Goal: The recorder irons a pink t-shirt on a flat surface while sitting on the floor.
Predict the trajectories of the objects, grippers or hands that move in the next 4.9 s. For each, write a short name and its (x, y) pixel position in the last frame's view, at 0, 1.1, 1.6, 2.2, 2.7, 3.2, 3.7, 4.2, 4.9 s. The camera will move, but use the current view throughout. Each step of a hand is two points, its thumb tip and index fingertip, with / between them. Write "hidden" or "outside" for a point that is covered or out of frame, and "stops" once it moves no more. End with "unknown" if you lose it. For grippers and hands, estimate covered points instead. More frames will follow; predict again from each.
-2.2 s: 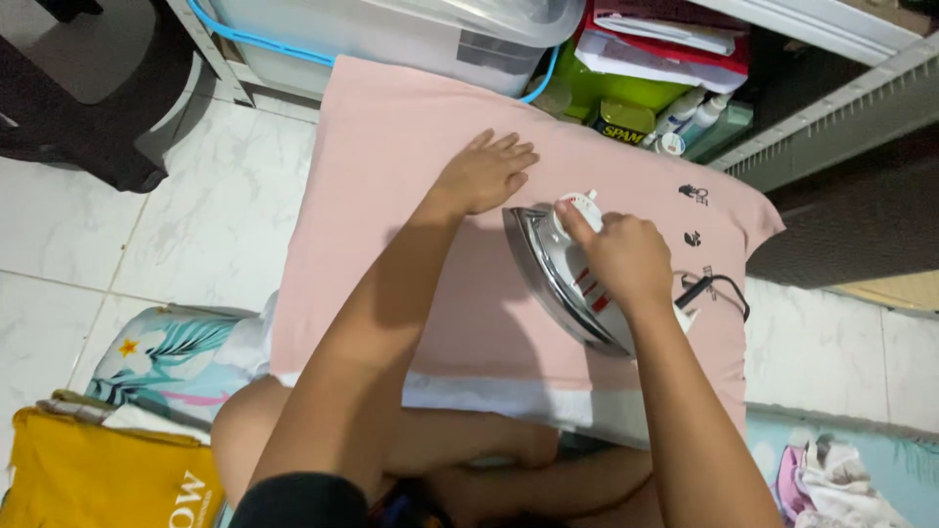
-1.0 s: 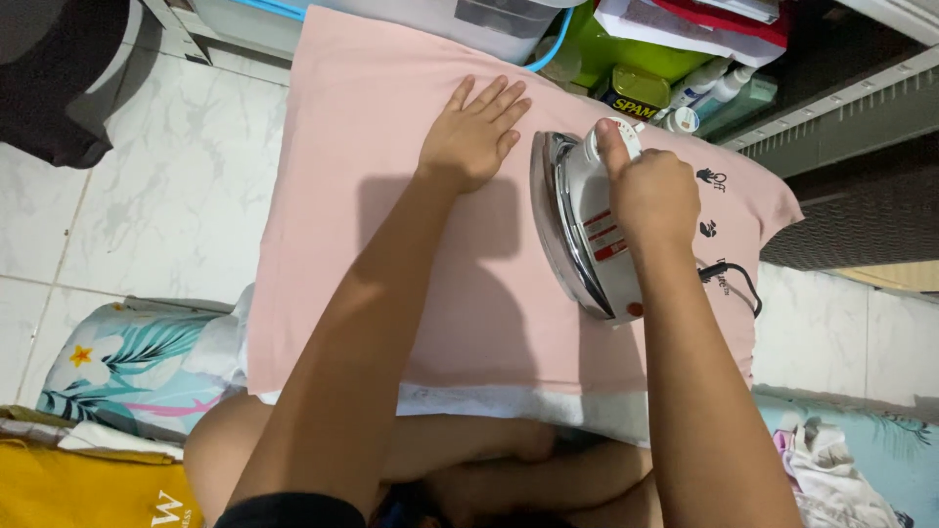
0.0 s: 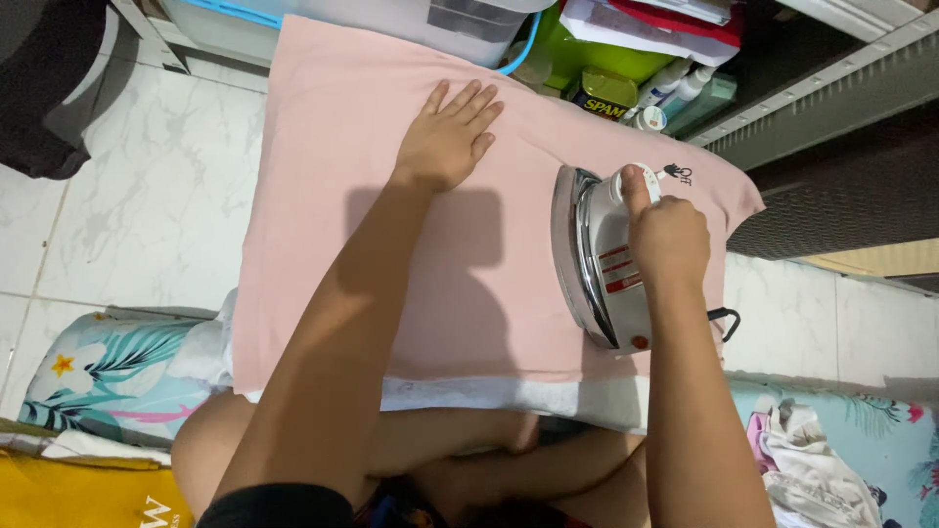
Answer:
white and chrome clothes iron: (609, 261) (592, 304) (590, 344) (589, 355) (543, 296) (515, 235) (518, 225) (550, 280) (563, 341)
left hand: (491, 135)/(498, 101) (442, 280)/(429, 237) (442, 282)/(430, 238) (438, 282)/(423, 237) (435, 285)/(414, 239) (436, 287)/(412, 239) (436, 286)/(415, 239) (424, 284)/(412, 241) (424, 287)/(413, 246)
right hand: (628, 170)/(649, 215) (561, 265)/(602, 271) (556, 331)/(576, 312) (556, 343)/(593, 328) (510, 230)/(558, 260) (484, 150)/(532, 185) (484, 142)/(535, 179) (515, 233)/(564, 244) (531, 328)/(572, 317)

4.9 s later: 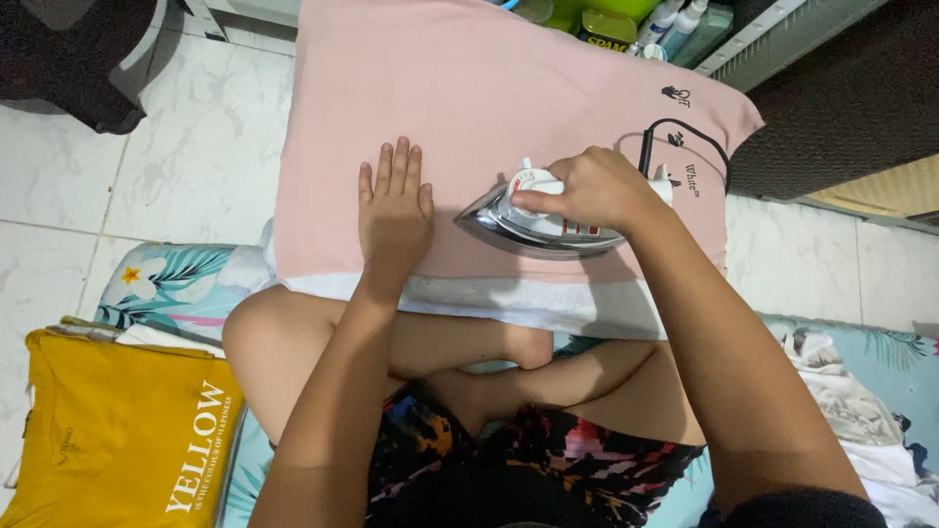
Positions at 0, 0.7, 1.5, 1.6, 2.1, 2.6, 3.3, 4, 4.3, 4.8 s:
white and chrome clothes iron: (550, 220) (555, 219) (499, 123) (495, 127) (513, 148) (506, 132) (521, 126) (524, 152) (528, 196) (821, 189)
left hand: (425, 186)/(414, 147) (419, 184)/(406, 145) (415, 180)/(396, 141) (409, 157)/(396, 128) (434, 62)/(443, 32) (432, 55)/(439, 22) (430, 50)/(433, 16) (389, 162)/(378, 110) (408, 207)/(392, 167) (558, 207)/(547, 171)
right hand: (518, 203)/(560, 203) (522, 195)/(566, 205) (467, 37)/(515, 76) (467, 45)/(516, 83) (496, 68)/(546, 107) (497, 42)/(540, 90) (506, 33)/(548, 80) (501, 62)/(541, 110) (493, 117)/(528, 161) (925, 180)/(880, 191)

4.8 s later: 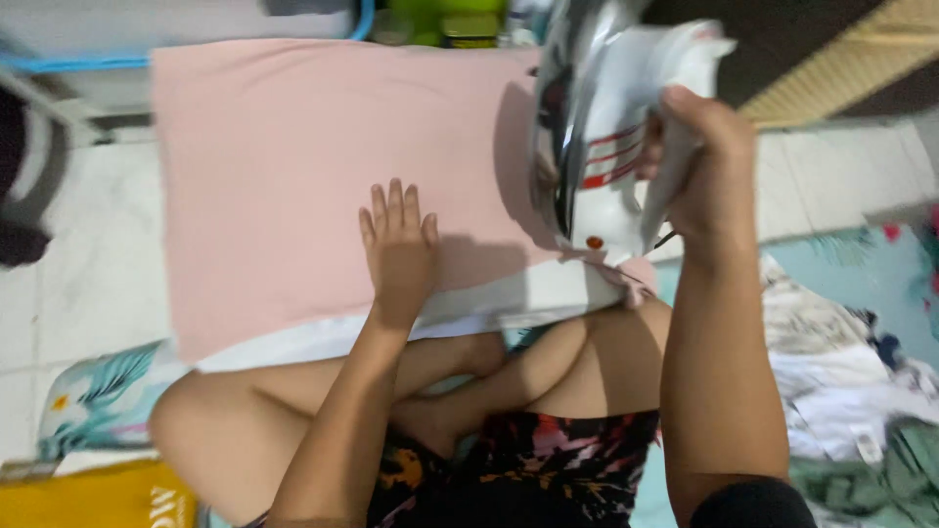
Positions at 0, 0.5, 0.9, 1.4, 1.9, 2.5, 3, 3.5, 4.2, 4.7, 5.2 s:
white and chrome clothes iron: (609, 132) (753, 125) (734, 172) (717, 182) (704, 188) (691, 188) stops
pink t-shirt: (374, 176) (374, 176) (374, 176) (374, 176) (374, 176) (374, 176) (398, 179) (397, 186) (334, 110) (359, 175) (372, 180)
left hand: (430, 216)/(410, 186) (482, 215)/(449, 178) (495, 215)/(464, 177) (492, 216)/(464, 179) (492, 210)/(462, 173) (484, 216)/(453, 172) (222, 275)/(149, 260) (173, 318)/(179, 322) outside outside/(12, 273) (257, 291)/(243, 281)
right hand: (682, 96)/(659, 117) (798, 137)/(797, 129) (740, 190)/(742, 180) (713, 212)/(728, 195) (680, 216)/(688, 202) (648, 222)/(647, 217) (627, 214)/(615, 222) (682, 172)/(675, 162) (669, 155)/(657, 134) (581, 275)/(593, 246) (620, 216)/(620, 208)

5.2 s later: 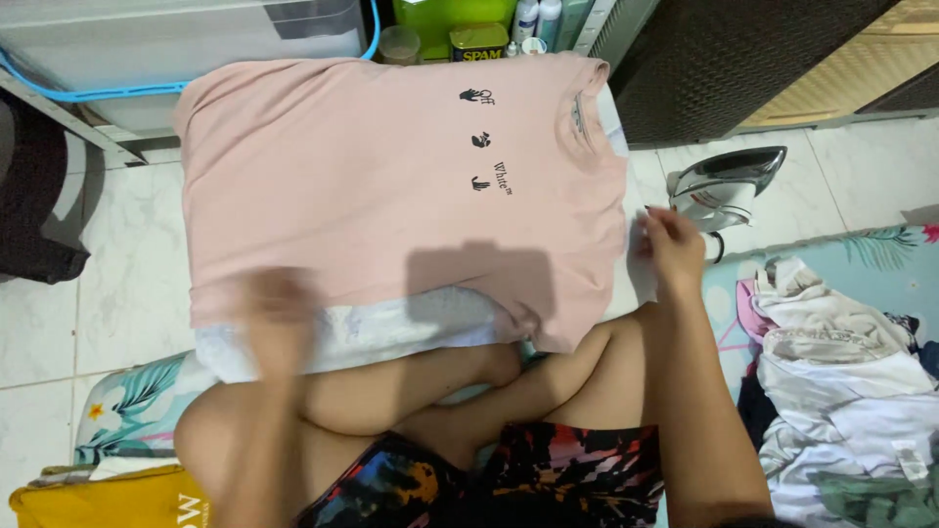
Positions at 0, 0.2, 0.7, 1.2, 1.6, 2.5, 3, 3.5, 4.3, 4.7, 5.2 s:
pink t-shirt: (403, 188) (409, 185) (414, 177) (412, 179) (406, 178) (407, 183) (408, 184) (414, 182) (414, 180) (420, 175) (422, 173)
left hand: (295, 294)/(282, 284) (472, 322)/(467, 313) (503, 292)/(492, 292) (510, 305)/(487, 294) (525, 324)/(502, 310) (515, 321)/(512, 302) (511, 326)/(507, 316) (495, 319)/(498, 324) (506, 329)/(505, 312) (558, 238)/(550, 212) (556, 240)/(544, 197)
right hand: (651, 221)/(650, 212) (633, 181)/(630, 188) (629, 172)/(648, 166) (629, 177)/(656, 173) (639, 204)/(640, 210) (619, 225)/(628, 226) (615, 258)/(649, 235) (597, 290)/(628, 243) (625, 282)/(635, 253) (631, 174)/(636, 183) (647, 166)/(662, 159)

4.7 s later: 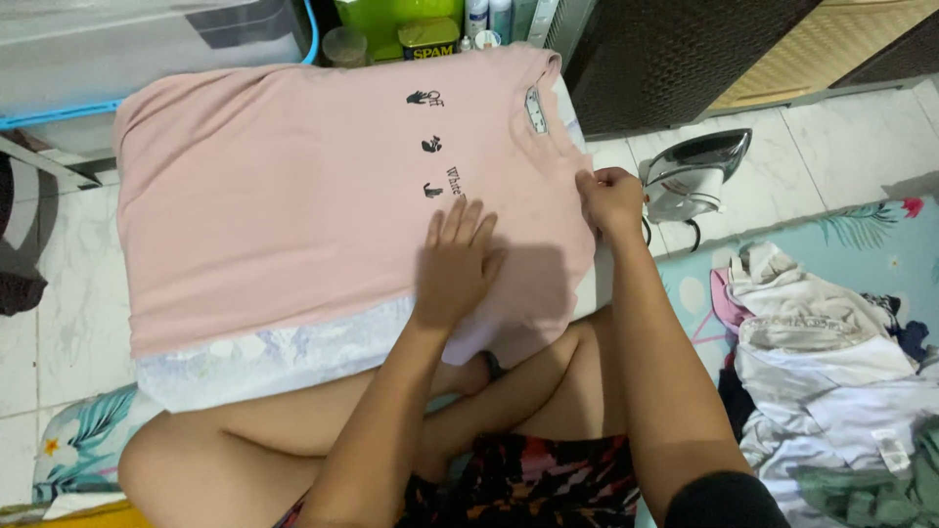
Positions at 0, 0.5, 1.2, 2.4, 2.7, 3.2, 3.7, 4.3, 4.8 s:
left hand: (502, 252)/(493, 225) (502, 253)/(487, 208) (486, 223)/(468, 177) stops
right hand: (580, 175)/(587, 184) (595, 167)/(610, 159) (618, 154)/(616, 159) (551, 83)/(558, 65) (549, 92)/(562, 57) (516, 85)/(536, 45) (502, 85)/(525, 48) (605, 119)/(610, 139) (602, 140)/(609, 156)

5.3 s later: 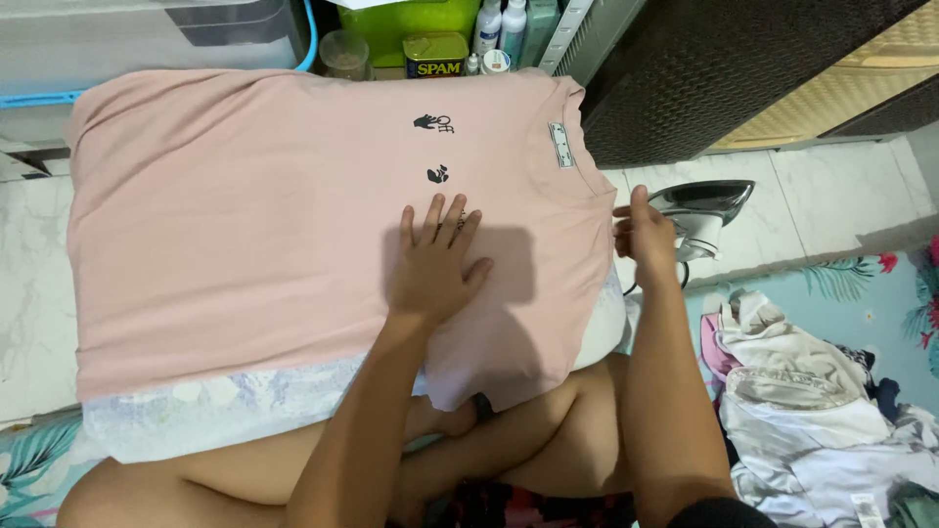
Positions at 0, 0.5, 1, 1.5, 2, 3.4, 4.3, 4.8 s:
pink t-shirt: (342, 220) (347, 224) (355, 229) (361, 228) (357, 243) (345, 231) (358, 235) (359, 226)
left hand: (489, 262)/(474, 212) (500, 271)/(495, 225) (605, 325)/(598, 313) (609, 345)/(613, 326) (578, 333)/(589, 312) (443, 395)/(458, 365) (496, 315)/(467, 260) (497, 317)/(466, 261)
right hand: (636, 187)/(620, 212) (611, 230)/(616, 244) (613, 207)/(614, 211) (620, 204)/(621, 211) (592, 236)/(587, 202) (495, 289)/(515, 236) (622, 229)/(630, 222) (617, 206)/(611, 215)

